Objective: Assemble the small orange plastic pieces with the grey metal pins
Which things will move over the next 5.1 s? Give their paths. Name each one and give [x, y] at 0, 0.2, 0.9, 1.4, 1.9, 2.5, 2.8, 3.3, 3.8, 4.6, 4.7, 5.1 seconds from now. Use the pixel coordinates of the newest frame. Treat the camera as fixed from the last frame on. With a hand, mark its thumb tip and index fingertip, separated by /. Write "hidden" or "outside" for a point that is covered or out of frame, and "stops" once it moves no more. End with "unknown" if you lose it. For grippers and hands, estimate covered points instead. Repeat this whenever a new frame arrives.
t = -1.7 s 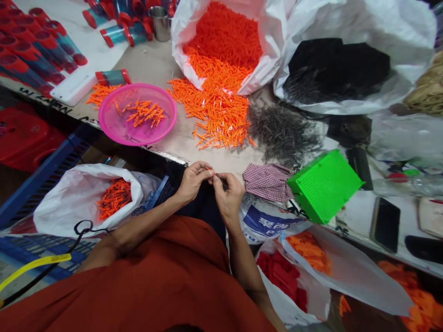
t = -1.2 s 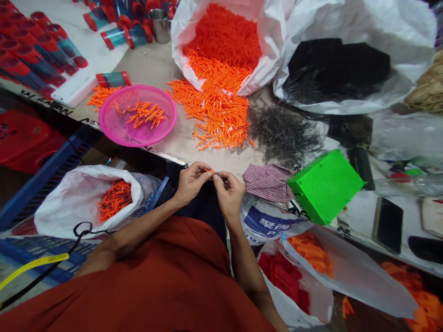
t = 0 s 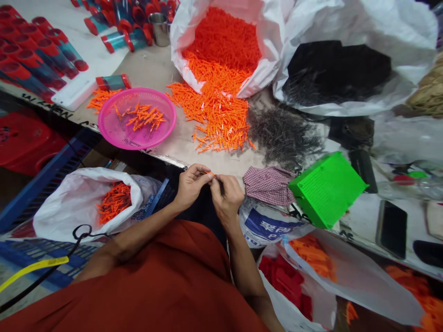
grey metal pin: hidden hidden hidden hidden hidden [215, 176] [214, 176] hidden hidden [215, 180] [216, 181] [224, 174]
left hand: [213, 174]/[209, 171] [214, 176]/[210, 173] [213, 175]/[209, 172] [212, 178]/[211, 175] [210, 181]/[213, 181] [211, 174]/[208, 169] [211, 173]/[209, 168] [212, 173]/[211, 168] [211, 174]/[210, 173] [213, 175]/[210, 174] [212, 174]/[210, 172] [213, 171]/[212, 169]
right hand: [215, 179]/[211, 179] [216, 179]/[213, 181] [217, 179]/[213, 180] [218, 179]/[215, 180] [216, 180]/[214, 180] [216, 177]/[213, 176] [216, 178]/[213, 176] [215, 178]/[212, 177] [216, 177]/[212, 180] [218, 177]/[218, 182] [223, 175]/[221, 178] [228, 171]/[226, 168]

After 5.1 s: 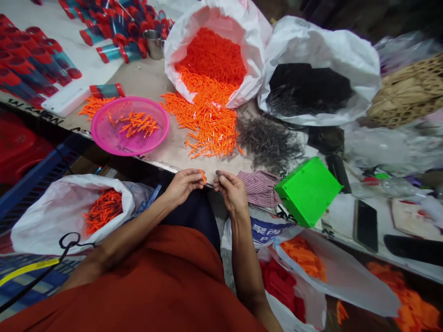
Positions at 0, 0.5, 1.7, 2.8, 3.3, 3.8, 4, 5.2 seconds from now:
small orange plastic piece: [203, 176] [203, 177] [204, 179] [212, 177] [204, 179] [201, 177] stops
grey metal pin: [216, 178] [221, 174] [273, 178] hidden hidden hidden hidden hidden
right hand: [219, 175]/[217, 173] [222, 173]/[222, 168] [275, 181]/[276, 174] [326, 159]/[324, 152] [235, 157]/[230, 154] [235, 155]/[229, 156] [241, 156]/[235, 149] [243, 158]/[238, 154]

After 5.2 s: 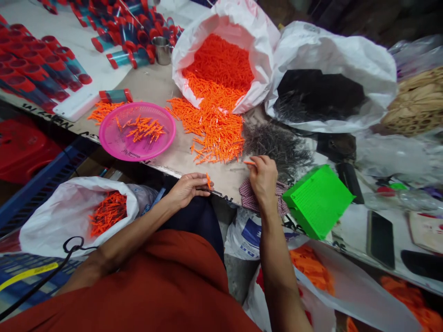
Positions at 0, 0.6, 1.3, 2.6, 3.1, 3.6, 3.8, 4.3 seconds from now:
grey metal pin: hidden [233, 172] [219, 180] stops
right hand: [249, 165]/[244, 160] [233, 173]/[228, 170] [220, 182]/[216, 179] stops

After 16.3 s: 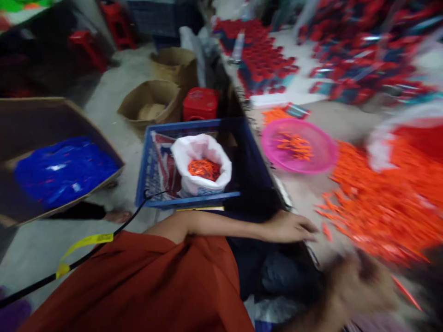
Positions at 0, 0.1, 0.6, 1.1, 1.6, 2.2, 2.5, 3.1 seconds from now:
small orange plastic piece: [327, 231] [327, 231] [327, 231] [341, 245] [338, 246] [335, 249] stops
grey metal pin: hidden hidden [369, 260] [360, 253] [341, 252] [338, 256] stops
left hand: [319, 240]/[318, 234] [317, 241]/[317, 235] [338, 236]/[345, 239] [340, 240]/[335, 244] [346, 252]/[346, 245] [343, 249]/[336, 248] [345, 251]/[334, 247] [343, 250]/[332, 244]
right hand: [365, 267]/[367, 258] [351, 255]/[348, 246] [367, 266]/[359, 252] [361, 258]/[355, 247] [343, 255]/[342, 249] [338, 258]/[337, 253] [338, 259]/[336, 254] [334, 257]/[331, 252]

